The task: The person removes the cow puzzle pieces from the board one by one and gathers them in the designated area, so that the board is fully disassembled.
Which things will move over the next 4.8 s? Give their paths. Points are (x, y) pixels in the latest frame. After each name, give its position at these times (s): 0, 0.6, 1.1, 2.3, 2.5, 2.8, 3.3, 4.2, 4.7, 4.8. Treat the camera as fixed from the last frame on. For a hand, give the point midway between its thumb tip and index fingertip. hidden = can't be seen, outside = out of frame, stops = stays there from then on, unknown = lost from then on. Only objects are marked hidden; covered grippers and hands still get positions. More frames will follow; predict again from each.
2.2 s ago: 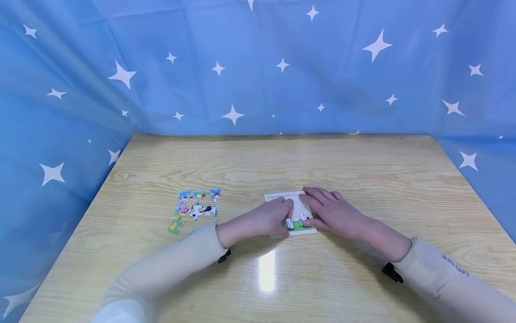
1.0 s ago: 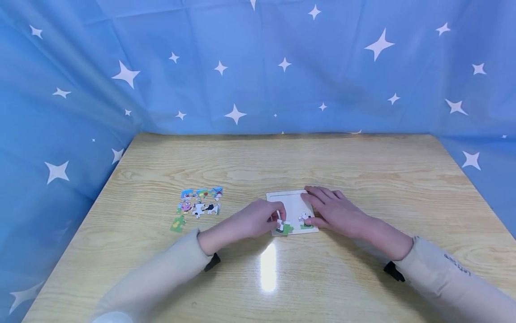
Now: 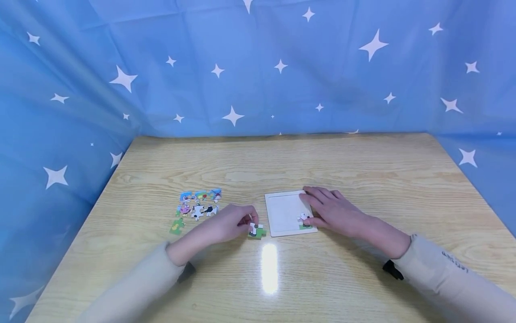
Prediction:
green puzzle piece with cow's front legs: (256, 231) (237, 230) (225, 232) (198, 229) (196, 227) stops
left hand: (259, 228) (240, 227) (228, 230) (200, 226) (199, 225) (198, 225) (198, 226) (213, 224) (235, 227) (241, 228)

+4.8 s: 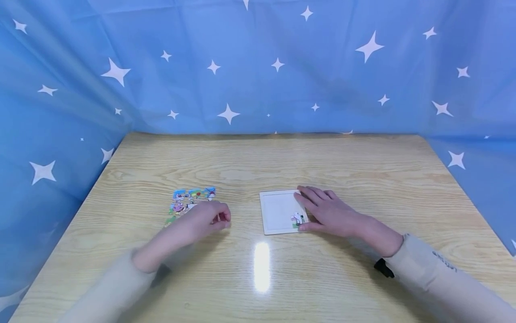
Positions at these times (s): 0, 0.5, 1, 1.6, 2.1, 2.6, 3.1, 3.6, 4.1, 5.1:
corner puzzle piece with cow's hind legs: (298, 220) (298, 220) (298, 220) (298, 220) (298, 220) (298, 220) (298, 220) (298, 220) (299, 218) (274, 216)
left hand: (236, 227) (255, 224) (274, 220) (285, 222) (291, 221) (296, 221) (295, 221) (298, 219) (300, 216) (280, 208)

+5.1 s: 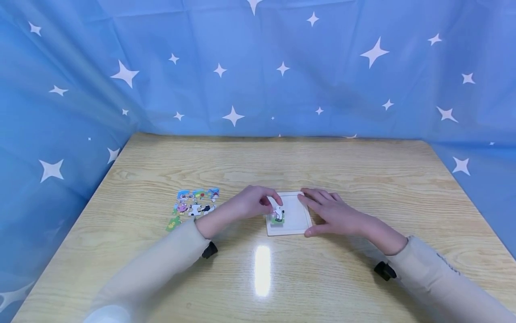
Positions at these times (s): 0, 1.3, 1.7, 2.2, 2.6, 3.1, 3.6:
corner puzzle piece with cow's hind legs: (277, 218) (238, 222) (230, 224) (218, 224) (211, 223) stops
left hand: (283, 210) (243, 218) (235, 220) (223, 219) (216, 219) stops

